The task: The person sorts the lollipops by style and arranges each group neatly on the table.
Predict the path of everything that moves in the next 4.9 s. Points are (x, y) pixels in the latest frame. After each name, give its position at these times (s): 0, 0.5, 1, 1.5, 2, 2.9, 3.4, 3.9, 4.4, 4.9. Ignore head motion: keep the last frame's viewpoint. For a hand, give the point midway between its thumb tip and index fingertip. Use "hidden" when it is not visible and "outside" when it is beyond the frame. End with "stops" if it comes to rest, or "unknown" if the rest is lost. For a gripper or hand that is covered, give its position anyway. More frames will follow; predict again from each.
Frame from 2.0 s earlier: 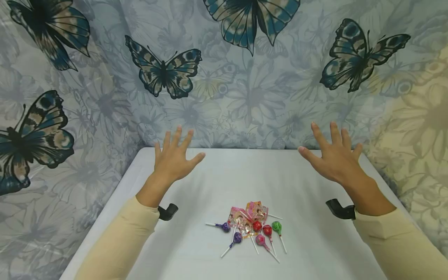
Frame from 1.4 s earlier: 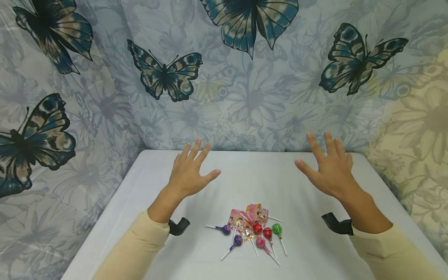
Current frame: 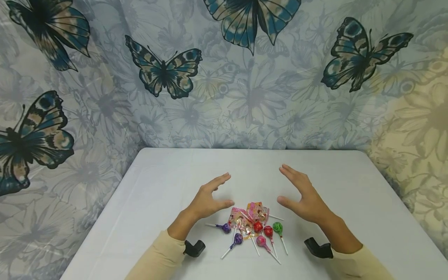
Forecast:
pink flat wrapped lollipop: (239, 218) (239, 218) (239, 218) (239, 218) (239, 218) (240, 216) (240, 217) (238, 213) (235, 209) (232, 204)
left hand: (238, 190) (242, 198) (243, 203) (245, 208) (245, 212) (246, 213) (246, 213) (246, 210) (244, 207) (240, 199)
right hand: (286, 185) (277, 195) (272, 200) (269, 204) (267, 207) (264, 214) stops

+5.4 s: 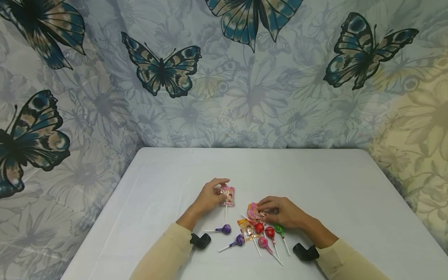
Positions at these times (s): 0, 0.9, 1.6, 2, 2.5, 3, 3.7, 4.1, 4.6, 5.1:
pink flat wrapped lollipop: (227, 197) (221, 177) (219, 170) stops
left hand: (234, 189) (224, 170) (223, 163) (224, 162) (224, 163) (223, 164) (222, 168) stops

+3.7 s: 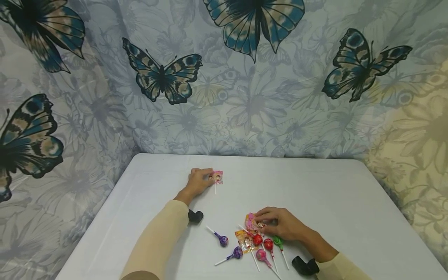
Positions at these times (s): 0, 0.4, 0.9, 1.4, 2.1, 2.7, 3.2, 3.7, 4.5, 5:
pink flat wrapped lollipop: (253, 222) (254, 221) (255, 221) (255, 222) (256, 221) (262, 218) (263, 215) (264, 207) (260, 193) (252, 183)
right hand: (263, 226) (263, 224) (263, 218) (262, 221) (261, 218) (265, 217) (268, 216) (270, 207) (265, 192) (257, 181)

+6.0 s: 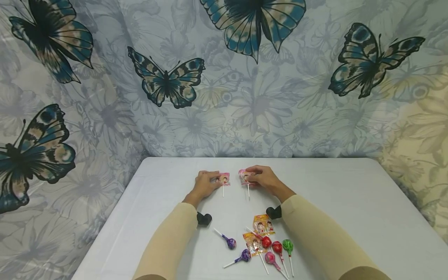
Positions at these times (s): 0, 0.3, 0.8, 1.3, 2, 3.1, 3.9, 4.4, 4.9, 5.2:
right hand: (252, 175) (252, 176) (251, 178) (250, 179) (249, 179) (251, 178) (257, 179) (262, 194) (265, 207) (266, 212)

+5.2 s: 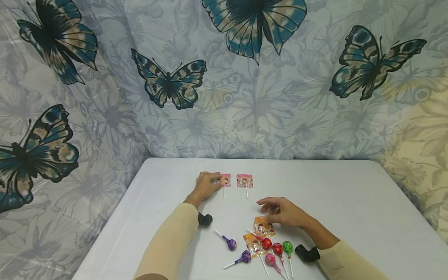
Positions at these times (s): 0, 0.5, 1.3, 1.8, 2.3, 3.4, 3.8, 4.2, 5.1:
orange flat wrapped lollipop: (264, 227) (264, 227) (264, 227) (261, 227) (262, 224) (266, 220) (269, 213) (270, 200) (270, 180)
right hand: (267, 213) (267, 217) (263, 220) (264, 221) (265, 221) (267, 217) (271, 210) (274, 196) (275, 176)

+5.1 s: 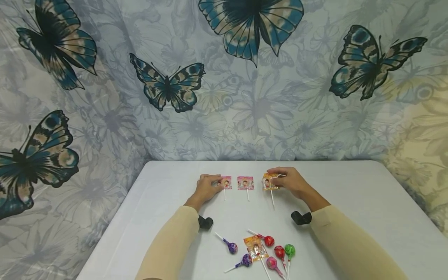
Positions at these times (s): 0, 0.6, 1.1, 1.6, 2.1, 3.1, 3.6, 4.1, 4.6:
right hand: (275, 178) (272, 175) (272, 177) (273, 178) (273, 179) (276, 179) (278, 179) (277, 185) (271, 195)

